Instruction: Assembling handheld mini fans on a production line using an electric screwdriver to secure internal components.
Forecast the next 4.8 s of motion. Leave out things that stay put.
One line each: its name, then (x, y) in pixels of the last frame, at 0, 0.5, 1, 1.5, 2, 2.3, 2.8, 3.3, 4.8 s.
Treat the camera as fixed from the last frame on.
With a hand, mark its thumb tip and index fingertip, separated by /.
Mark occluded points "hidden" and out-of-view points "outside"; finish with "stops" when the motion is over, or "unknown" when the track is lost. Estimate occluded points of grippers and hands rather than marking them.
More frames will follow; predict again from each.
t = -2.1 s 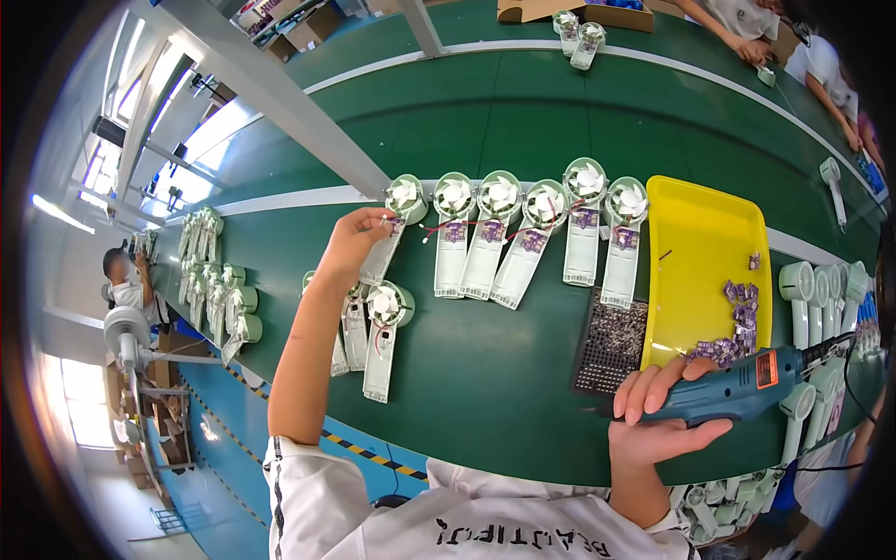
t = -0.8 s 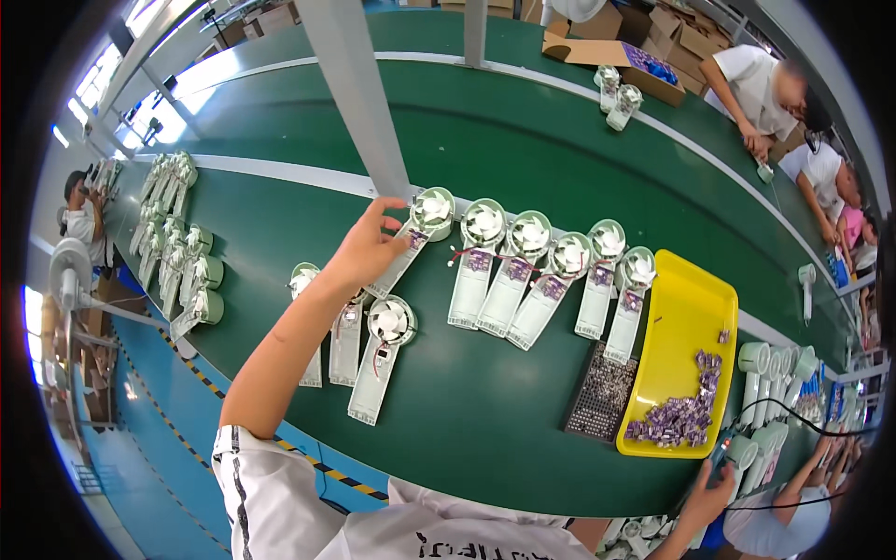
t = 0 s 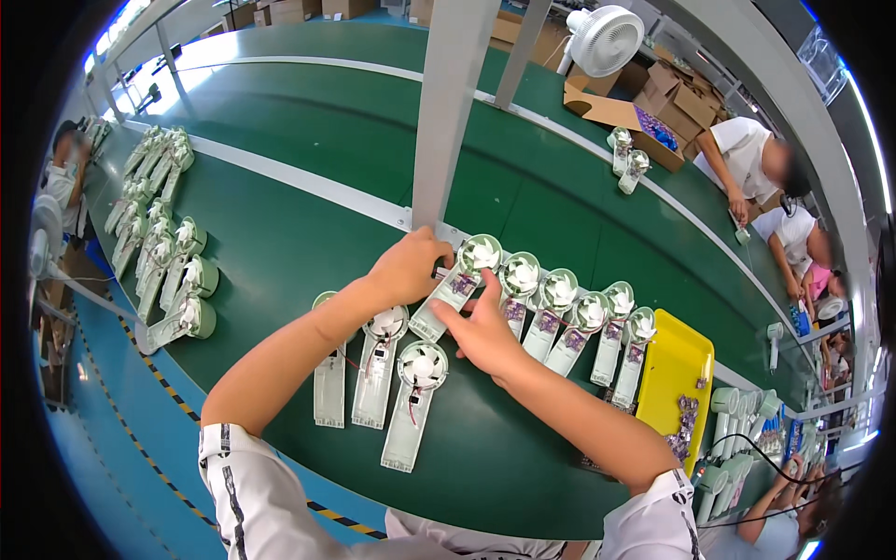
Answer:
pale green mini fan: (455, 287) (482, 280) (495, 293) (523, 341) (541, 367) (542, 368) (525, 374) (495, 377) (467, 326)
left hand: (442, 282)/(445, 265) (463, 274)/(463, 255) (471, 284)/(471, 255) (490, 327)/(499, 311) (508, 349)/(506, 322) (516, 345)/(518, 321) (526, 381)/(528, 362) (500, 375)/(500, 369) (501, 324)/(506, 294)
right hand: (432, 305)/(481, 270) (468, 321)/(502, 261) (486, 339)/(510, 275) (533, 400)/(543, 311) (551, 406)/(545, 349) (548, 400)/(545, 356) (524, 397)/(534, 354) (497, 407)/(521, 354) (536, 318)/(538, 309)

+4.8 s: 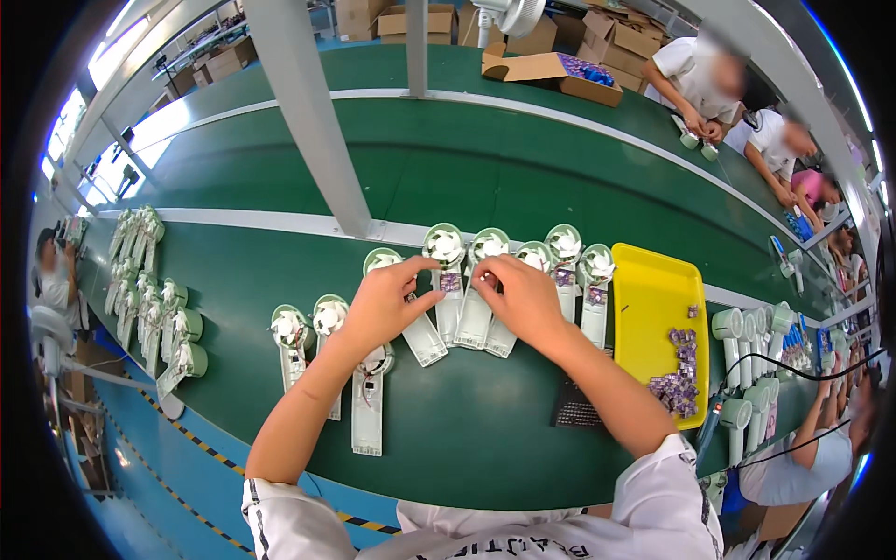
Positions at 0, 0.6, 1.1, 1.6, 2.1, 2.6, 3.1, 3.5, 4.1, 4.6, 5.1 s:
pale green mini fan: (406, 308) (425, 301) (424, 297) (445, 266) (525, 119) (568, 131) (545, 109) (576, 108) stops
pale green mini fan: (448, 281) (456, 277) (450, 278) (451, 240) (543, 107) (581, 132) (580, 115) (595, 115) stops
pale green mini fan: (480, 288) (502, 289) (499, 283) (492, 255) (592, 142) (606, 148) (598, 124) (608, 129) (612, 120) stops
pale green mini fan: (515, 301) (534, 275) (530, 271) (522, 246) (608, 154) (617, 157) (617, 126) (631, 130) (638, 129) stops
pale green mini fan: (595, 295) (595, 295) (595, 295) (595, 295) (595, 295) (595, 295) (595, 295) (595, 295) (590, 297) (582, 294) (575, 289)
left hand: (439, 298)/(437, 269) (446, 292)/(436, 283) (422, 271)/(419, 267) (426, 233)/(426, 232) (515, 104)/(515, 103) (560, 109)/(559, 108) (570, 120)/(538, 101) (581, 135)/(572, 104) (548, 278)/(548, 261) (558, 274)/(561, 267) (542, 259)/(551, 259)
right hand: (478, 285)/(480, 275) (509, 282)/(513, 276) (513, 281)/(517, 275) (506, 240)/(509, 235) (598, 136)/(602, 130) (610, 123)/(611, 123) (592, 138)/(624, 136) (612, 148)/(640, 138) (585, 306)/(592, 276) (568, 272)/(569, 262) (549, 271)/(557, 265)

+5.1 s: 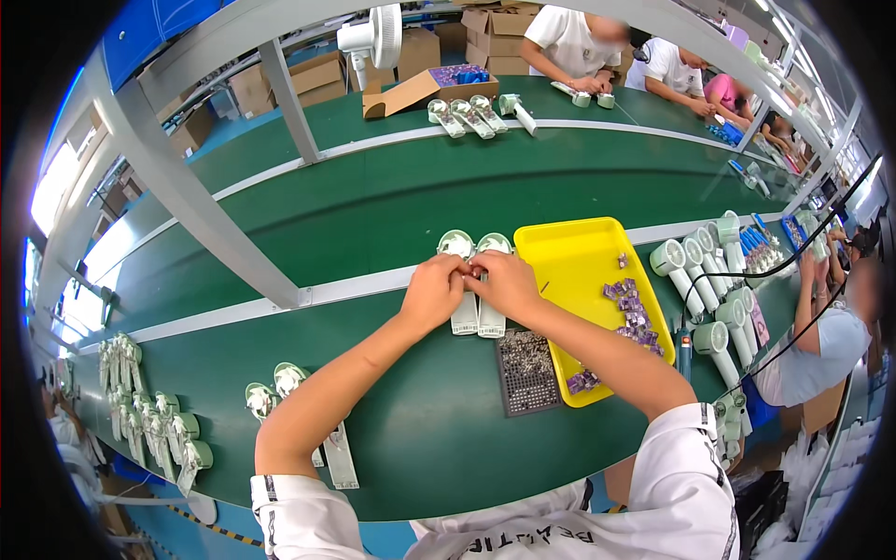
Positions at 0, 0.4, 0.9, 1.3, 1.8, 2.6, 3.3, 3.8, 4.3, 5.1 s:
pale green mini fan: (459, 283) (454, 279) (468, 187) (546, 120) (530, 126) hidden hidden hidden hidden hidden
pale green mini fan: (491, 286) (487, 284) (493, 201) (559, 117) (542, 122) hidden hidden hidden hidden hidden
pale green mini fan: (337, 445) (337, 445) (337, 445) (337, 445) (337, 445) (337, 445) (330, 424) (420, 419) (461, 432) (473, 434)
small purple circuit board: hidden hidden hidden hidden hidden hidden hidden hidden (589, 383) (464, 438)
left hand: (452, 270)/(462, 266) (438, 264)/(444, 254) (399, 246)/(394, 238) (404, 262)/(398, 245) (399, 270)/(399, 257) (512, 435)/(516, 414) (333, 422)/(326, 404) (410, 406)/(409, 414) (451, 432)/(447, 425) (446, 425)/(446, 421)
right hand: (463, 279)/(470, 270) (464, 267)/(471, 267) (498, 176)/(504, 180) (560, 111)/(562, 112) (544, 118)/(542, 112) (444, 445)/(421, 422) outside/(574, 551) (607, 353)/(596, 342) (592, 395)/(595, 381) (472, 452)/(467, 424)

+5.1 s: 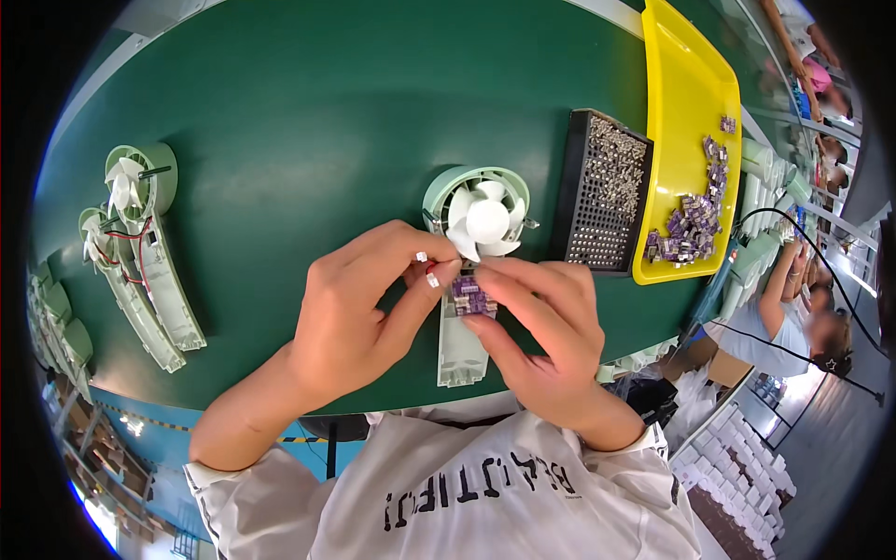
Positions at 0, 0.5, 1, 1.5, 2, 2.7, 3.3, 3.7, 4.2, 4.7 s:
teal electric screwdriver: (723, 285) (723, 285) (723, 285) (723, 285) (723, 285) (777, 305) (755, 359) (752, 354) (767, 375) (716, 404)
pale green mini fan: (469, 273) (472, 272) (471, 272) (471, 283) (463, 277) (540, 244) (540, 237) (535, 238) (540, 244) (541, 243)
small purple circuit board: (469, 294) (469, 292) (465, 291) (453, 286) (443, 277) (522, 244) (525, 249) (524, 250) (533, 254) (543, 253)
left hand: (442, 267)/(445, 258) (441, 273)/(445, 257) (439, 276)/(445, 265) (426, 278)/(439, 268) (414, 293)/(417, 279) (494, 261)/(497, 245) (491, 270)/(504, 256) (489, 269)/(501, 253) (499, 271)/(511, 255) (506, 272)/(525, 257)
right hand: (473, 319)/(486, 275) (477, 311)/(487, 276) (478, 306)/(486, 279) (469, 309)/(476, 285) (691, 297)/(712, 277) (784, 355)/(764, 286) (750, 418)/(756, 332) (746, 414)/(752, 325) (757, 439)/(772, 354) (700, 487)/(717, 396)

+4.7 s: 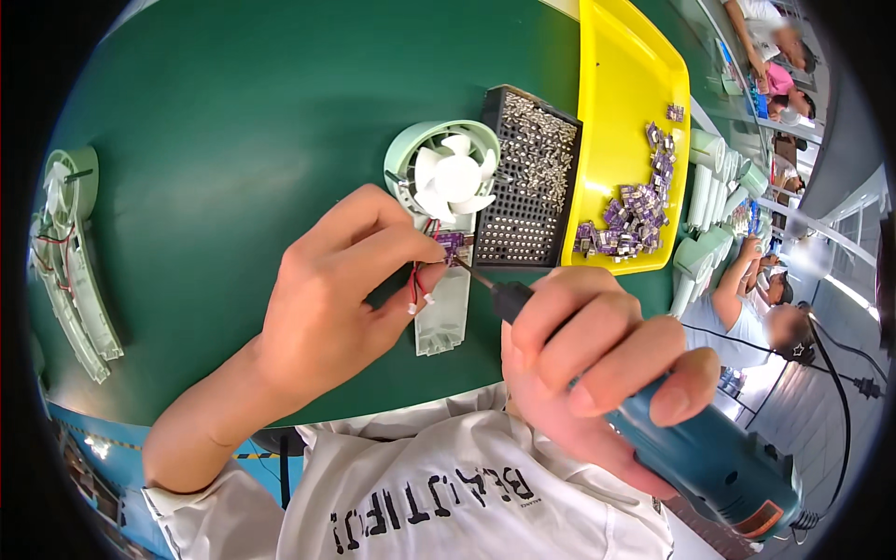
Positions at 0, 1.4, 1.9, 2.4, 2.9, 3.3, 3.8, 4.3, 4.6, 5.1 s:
teal electric screwdriver: (665, 420) (698, 372) (727, 299) (639, 161) (643, 157) (645, 139) (635, 146) (440, 208) (539, 192) (394, 200)
pale green mini fan: (444, 235) (468, 11) (476, 5) stops
pale green mini fan: (80, 252) (80, 252) (80, 252) (127, 226) (370, 234) (355, 233) (357, 240) (375, 246) stops
small purple circuit board: (449, 248) (469, 7) (479, 2) stops
small purple circuit board: hidden hidden hidden hidden hidden (620, 169) (618, 172) (541, 206) (455, 247) hidden
left hand: (414, 271)/(428, 253) (468, 10)/outside (138, 143)/(111, 59) (114, 219)/(117, 199) (347, 228)/(371, 203) (333, 217)/(345, 200) (342, 240)/(343, 230) (356, 250)/(358, 214) (380, 293)/(392, 224) (340, 228)/(343, 201)
right hand: (654, 514)/(665, 414) (704, 403)/(691, 342) (697, 284)/(705, 257) (630, 201)/(642, 184) (628, 197)/(641, 184) (622, 185)/(637, 176) (621, 184)/(636, 167) (440, 266)/(488, 203) (473, 253)/(495, 201) (410, 263)/(419, 189)

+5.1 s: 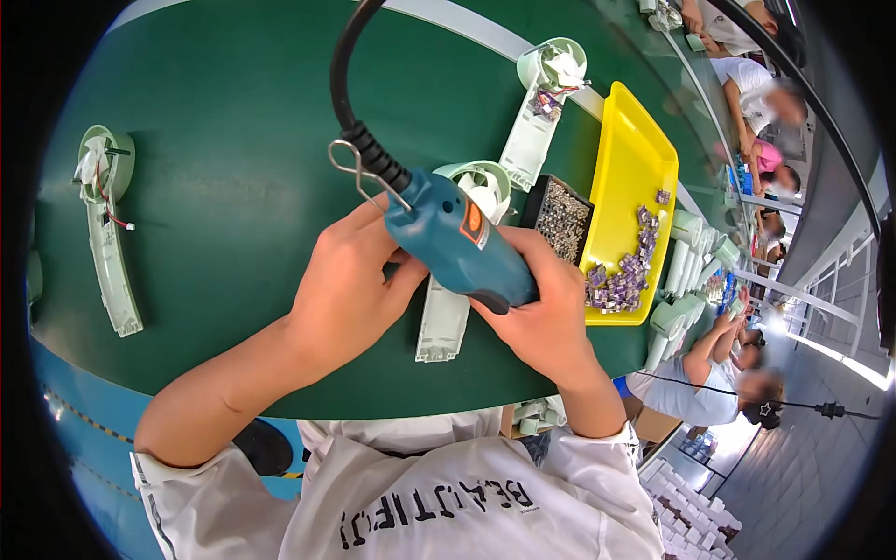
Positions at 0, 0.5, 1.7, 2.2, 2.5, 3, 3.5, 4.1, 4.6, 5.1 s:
teal electric screwdriver: (459, 241) (452, 229) (677, 343) (690, 366) (652, 387) (621, 389) (689, 367) (674, 385) (669, 372) (661, 262)
pale green mini fan: (452, 266) (452, 265) hidden (449, 269) (459, 269) (464, 273) (456, 265) (463, 71) (447, 69) (455, 73)
small purple circuit board: hidden hidden hidden (462, 279) (467, 278) (464, 281) (462, 271) (467, 72) (444, 68) (452, 70)
left hand: (419, 253)/(430, 233) (431, 270)/(442, 247) unknown
right hand: (463, 290)/(485, 236) (462, 278)/(488, 229) (687, 404)/(677, 305) (697, 439)/(705, 340) (666, 470)/(676, 373) (614, 453)/(627, 364) (697, 425)/(673, 342) (677, 406)/(663, 365) (665, 397)/(651, 349) (639, 283)/(647, 272)

